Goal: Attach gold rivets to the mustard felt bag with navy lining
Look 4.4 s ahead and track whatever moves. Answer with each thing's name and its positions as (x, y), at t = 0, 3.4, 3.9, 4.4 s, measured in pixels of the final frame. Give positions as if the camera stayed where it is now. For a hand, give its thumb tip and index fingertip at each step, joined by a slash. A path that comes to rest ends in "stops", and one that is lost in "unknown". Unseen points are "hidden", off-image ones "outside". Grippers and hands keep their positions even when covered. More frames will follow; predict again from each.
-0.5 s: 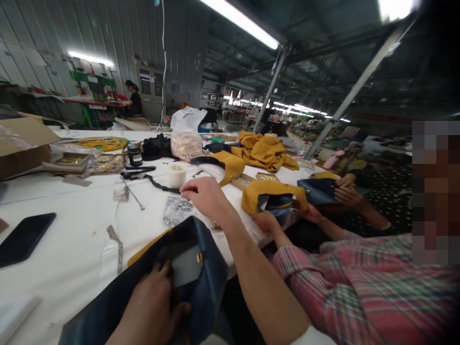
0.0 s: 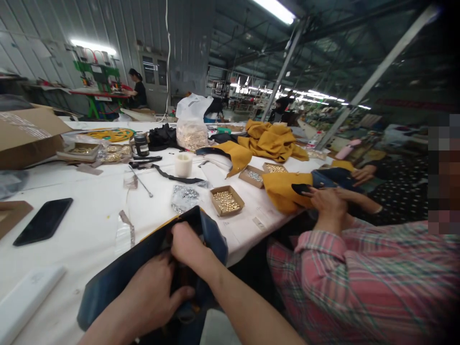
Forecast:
mustard felt bag with navy lining: (158, 273) (163, 262) (184, 242) (194, 234)
left hand: (187, 288)/(189, 261) (155, 224)/(162, 230) (160, 226)/(162, 231) (159, 230)/(164, 231)

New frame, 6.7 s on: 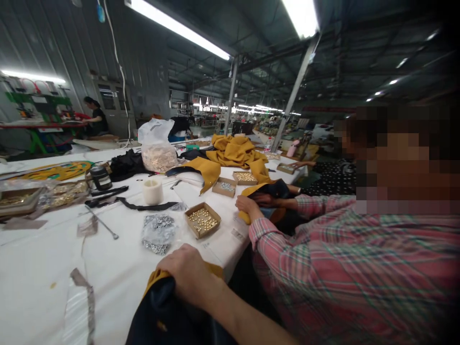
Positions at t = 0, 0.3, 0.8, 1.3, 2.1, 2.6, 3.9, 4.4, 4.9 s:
mustard felt bag with navy lining: (176, 311) (179, 298) (196, 290) (205, 284) (212, 277) (194, 321) (217, 325) (210, 312) (215, 327)
small gold rivet cap: hidden hidden hidden hidden (211, 200) hidden (202, 283) hidden hidden
right hand: (162, 278)/(164, 276) (161, 280)/(158, 277) (154, 298)/(159, 298) (223, 210)/(223, 211) (191, 251)/(191, 242) (197, 295)/(189, 288) (210, 295)/(207, 285) (202, 294)/(199, 282) (209, 296)/(203, 290)

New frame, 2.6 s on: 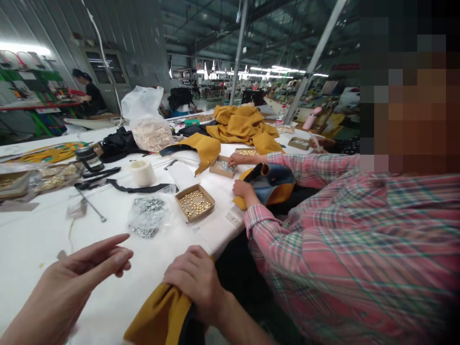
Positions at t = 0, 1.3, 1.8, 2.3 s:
mustard felt bag with navy lining: (164, 318) (181, 334) (177, 315) (178, 337)
right hand: (170, 290)/(163, 281) (179, 297)/(176, 285) (172, 293)/(169, 280) (178, 298)/(172, 290)

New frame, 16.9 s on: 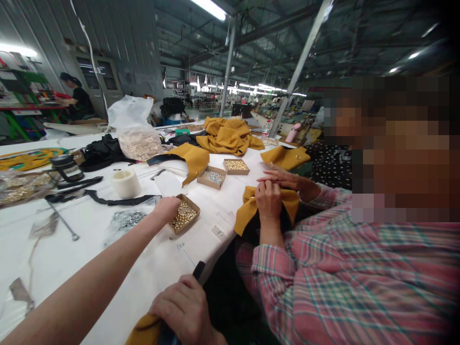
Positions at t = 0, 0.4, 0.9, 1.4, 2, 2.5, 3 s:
mustard felt bag with navy lining: (158, 328) (161, 319) outside outside outside outside (127, 303)
small gold rivet cap: hidden (181, 200) (143, 284) (151, 309) (143, 319) hidden hidden
left hand: (182, 212)/(177, 208) (180, 206)/(180, 206) (146, 281)/(145, 279) (147, 313)/(149, 311) (136, 322)/(152, 311) (131, 334)/(153, 308) outside
right hand: (159, 309)/(154, 310) (162, 307)/(156, 308) (176, 309)/(167, 300) (164, 325)/(151, 316) (159, 329)/(145, 317) (160, 315)/(149, 308) (168, 262)/(169, 252)

